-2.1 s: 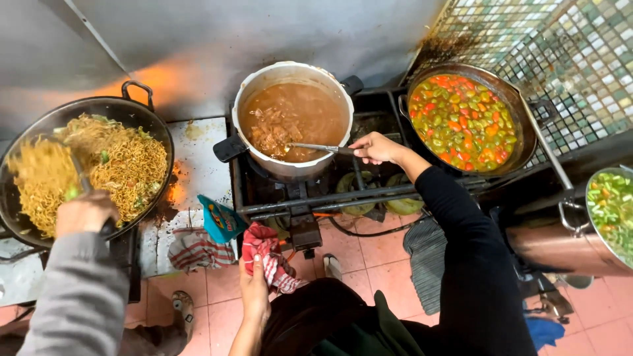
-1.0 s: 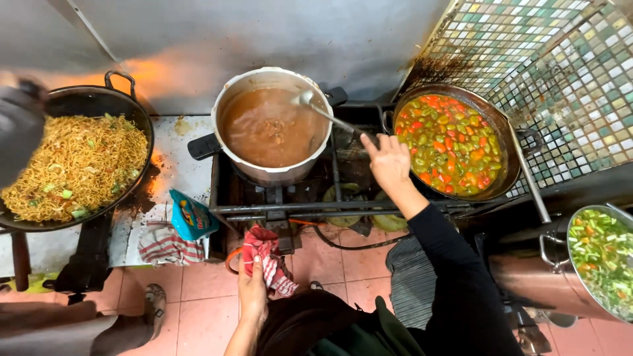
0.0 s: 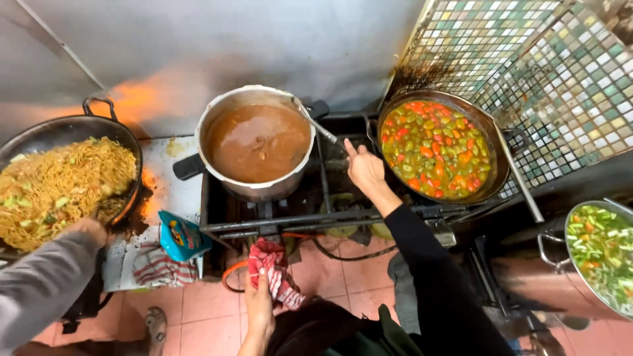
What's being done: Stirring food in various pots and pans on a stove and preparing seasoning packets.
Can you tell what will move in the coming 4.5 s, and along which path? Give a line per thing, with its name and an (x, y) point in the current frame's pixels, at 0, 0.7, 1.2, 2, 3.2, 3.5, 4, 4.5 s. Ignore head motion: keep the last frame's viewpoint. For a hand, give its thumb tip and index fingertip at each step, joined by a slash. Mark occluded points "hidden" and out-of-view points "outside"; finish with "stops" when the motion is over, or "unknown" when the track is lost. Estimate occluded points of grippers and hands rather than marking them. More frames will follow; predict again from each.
metal ladle with dark handle: (318, 127) (334, 133) (319, 106) (304, 123) hidden hidden hidden hidden
red cloth with white stripes: (272, 269) (275, 266) (269, 270) (284, 266) outside outside outside outside
left hand: (262, 273)/(265, 268) (264, 267)/(266, 259) (258, 271)/(260, 262) (276, 265)/(278, 257) outside outside outside outside
right hand: (352, 159)/(348, 142) (388, 164)/(376, 142) (351, 150)/(349, 126) (319, 166)/(321, 144) outside outside outside outside

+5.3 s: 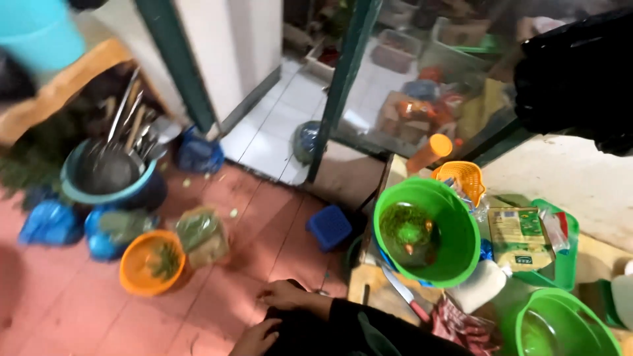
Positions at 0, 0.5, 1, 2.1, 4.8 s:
left hand: (276, 337)/(279, 321) (273, 165)/(269, 176) (248, 91)/(249, 88) outside outside
right hand: (265, 301)/(259, 298) (276, 140)/(273, 142) (284, 68)/(286, 71) (406, 49)/(406, 54) outside/(438, 1)

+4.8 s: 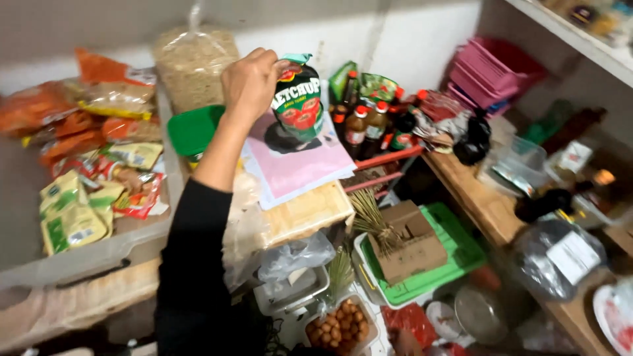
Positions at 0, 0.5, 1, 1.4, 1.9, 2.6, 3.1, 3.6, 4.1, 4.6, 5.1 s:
green ketchup pouch: (297, 102) (391, 300) outside outside outside outside outside outside outside hidden hidden
left hand: (282, 63)/(272, 71) (393, 280)/(375, 274) outside outside outside outside outside outside outside unknown
right hand: (385, 333)/(382, 331) (421, 308)/(419, 289) outside outside outside outside outside outside unknown

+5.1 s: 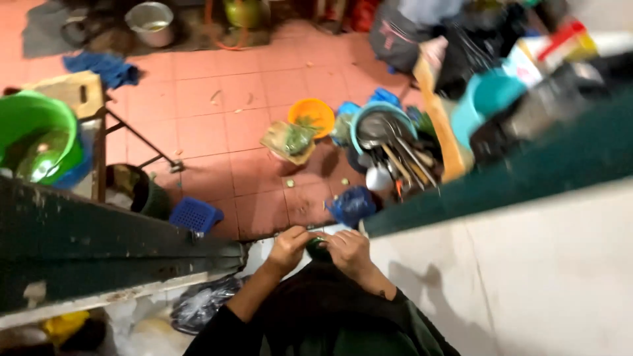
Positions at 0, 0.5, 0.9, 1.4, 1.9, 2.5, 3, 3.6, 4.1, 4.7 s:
green ketchup pouch: (318, 246) (274, 142) (185, 59) (56, 29) (66, 58) (5, 75) outside outside outside outside
red-handled kitchen knife: hidden hidden (14, 88) (14, 88) (27, 109) outside outside outside outside outside
left hand: (309, 236)/(315, 239) (273, 133)/(273, 125) (181, 73)/(180, 56) (52, 30)/(46, 16) (76, 56)/(61, 54) (4, 62)/(6, 62) outside outside outside outside
right hand: (320, 241)/(327, 244) (264, 104)/(285, 109) (173, 30)/(167, 23) (107, 37)/(94, 35) (35, 113)/(27, 120) outside outside outside outside outside

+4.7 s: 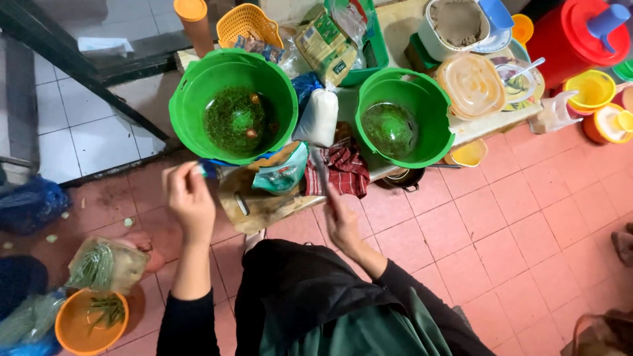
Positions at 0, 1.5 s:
green ketchup pouch: (281, 169) (486, 253)
left hand: (198, 168)/(199, 165) (444, 267)/(443, 251)
right hand: (325, 207)/(322, 185) (527, 254)/(515, 257)

